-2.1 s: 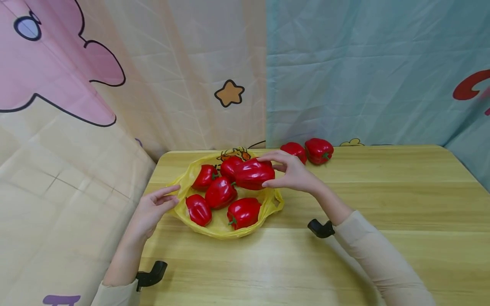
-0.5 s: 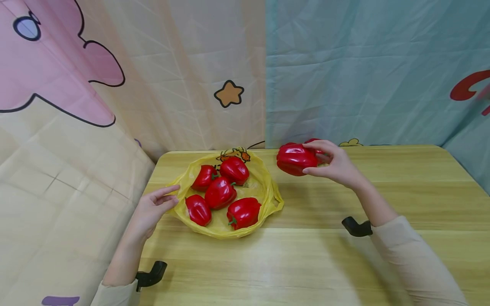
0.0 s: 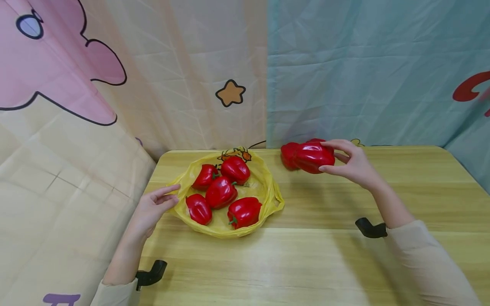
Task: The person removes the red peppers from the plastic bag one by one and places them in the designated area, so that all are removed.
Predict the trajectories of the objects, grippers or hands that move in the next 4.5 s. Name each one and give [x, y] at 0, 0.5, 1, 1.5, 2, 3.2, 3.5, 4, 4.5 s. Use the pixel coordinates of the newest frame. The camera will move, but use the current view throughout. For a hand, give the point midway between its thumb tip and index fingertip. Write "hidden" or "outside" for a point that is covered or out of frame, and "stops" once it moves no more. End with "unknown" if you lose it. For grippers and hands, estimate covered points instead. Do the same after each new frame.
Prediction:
red bell pepper: [315, 157] [331, 155] [345, 154] [354, 158] [356, 162] [351, 156] [350, 152] [347, 149] [347, 148]
right hand: [321, 156] [338, 154] [352, 152] [362, 155] [364, 159] [356, 151] [354, 147] [352, 144] [352, 143]

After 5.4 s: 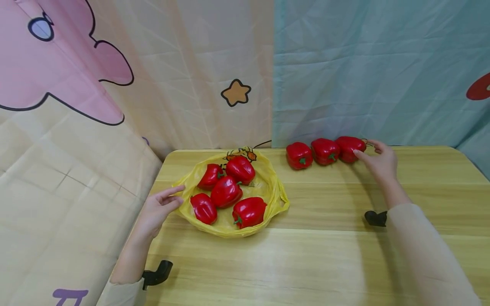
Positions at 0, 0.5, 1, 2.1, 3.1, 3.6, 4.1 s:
right hand: [363, 143] [352, 141] [314, 147] [262, 188] [248, 211] [244, 213] [241, 215]

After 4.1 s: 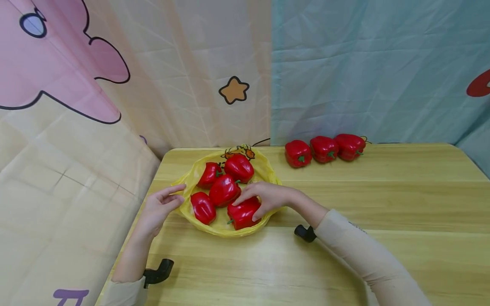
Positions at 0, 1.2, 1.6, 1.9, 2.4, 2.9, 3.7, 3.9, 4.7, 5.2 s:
red bell pepper: [245, 212] [244, 206] [251, 194] [257, 190] [272, 182] [288, 180] [312, 184] [314, 184] [313, 180] [310, 176]
right hand: [240, 214] [240, 204] [248, 193] [254, 188] [271, 180] [288, 179] [312, 180] [313, 181] [312, 175] [310, 172]

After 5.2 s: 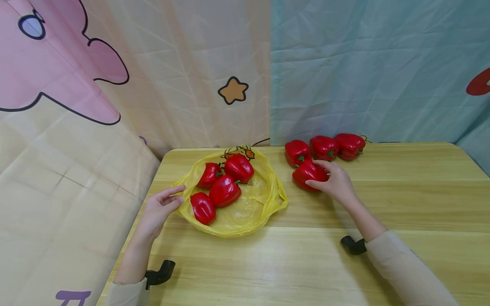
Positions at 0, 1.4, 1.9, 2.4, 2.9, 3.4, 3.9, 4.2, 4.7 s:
right hand: [309, 172] [311, 172] [305, 165] [292, 158] [271, 160] [251, 165] [237, 169] [231, 170] [223, 176]

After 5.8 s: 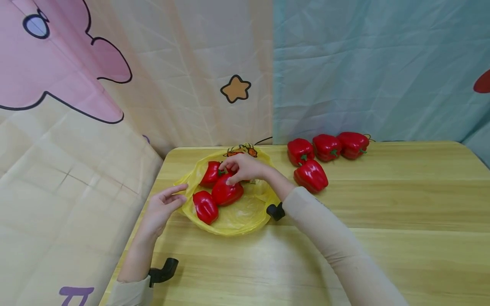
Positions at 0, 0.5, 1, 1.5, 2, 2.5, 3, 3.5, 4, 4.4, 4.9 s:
red bell pepper: [227, 190] [227, 190] [227, 190] [227, 191] [226, 189] [226, 188] [225, 185] [224, 182] [228, 178] [234, 176] [242, 172]
right hand: [221, 177] [217, 180] [221, 189] [222, 191] [222, 190] [222, 188] [221, 186] [221, 182] [225, 178] [232, 175] [244, 170]

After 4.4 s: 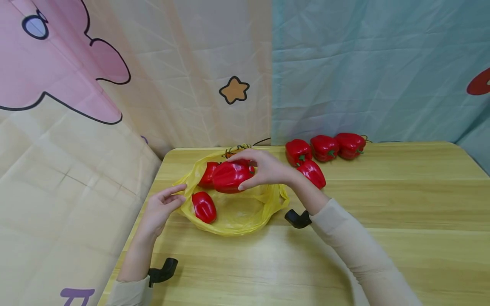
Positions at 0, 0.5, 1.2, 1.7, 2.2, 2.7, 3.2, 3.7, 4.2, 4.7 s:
red bell pepper: [233, 176] [241, 172] [267, 163] [292, 160] [315, 158] [335, 163] [343, 169] [345, 173] [342, 174] [339, 172]
right hand: [231, 175] [242, 170] [269, 161] [294, 158] [320, 156] [339, 159] [346, 164] [348, 167] [344, 169] [341, 166]

